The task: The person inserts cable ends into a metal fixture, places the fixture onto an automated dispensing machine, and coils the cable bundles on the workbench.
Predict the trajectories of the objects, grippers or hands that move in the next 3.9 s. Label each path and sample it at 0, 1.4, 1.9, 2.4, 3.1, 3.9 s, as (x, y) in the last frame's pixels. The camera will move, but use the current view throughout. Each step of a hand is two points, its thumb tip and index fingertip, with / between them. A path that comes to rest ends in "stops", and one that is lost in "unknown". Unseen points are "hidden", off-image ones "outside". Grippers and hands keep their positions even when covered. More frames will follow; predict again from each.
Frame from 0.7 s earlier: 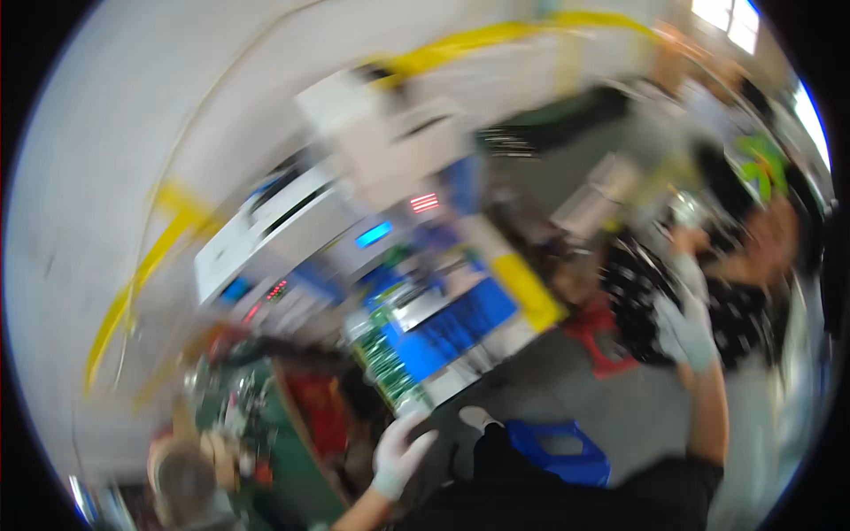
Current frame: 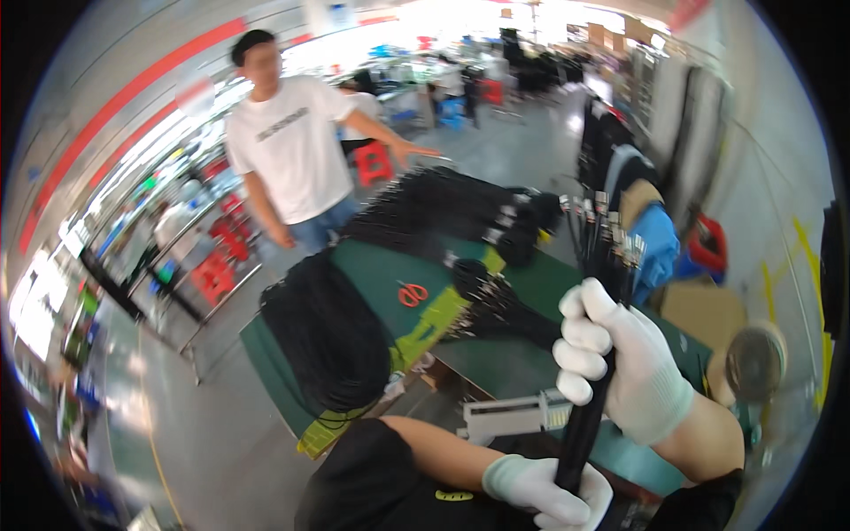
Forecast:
bundle of black cables with metal tips: (598, 339) (458, 312) (465, 338) (464, 344) (439, 357) (391, 385)
left hand: (591, 522)/outside (460, 356)/(501, 352) (472, 378)/(500, 380) (471, 384)/(505, 387) (457, 388)/(476, 393) (417, 396)/(434, 395)
right hand: (609, 279)/(586, 313) (442, 288)/(436, 304) (449, 320)/(445, 331) (448, 327)/(443, 340) (443, 330)/(432, 346) (492, 266)/(488, 267)

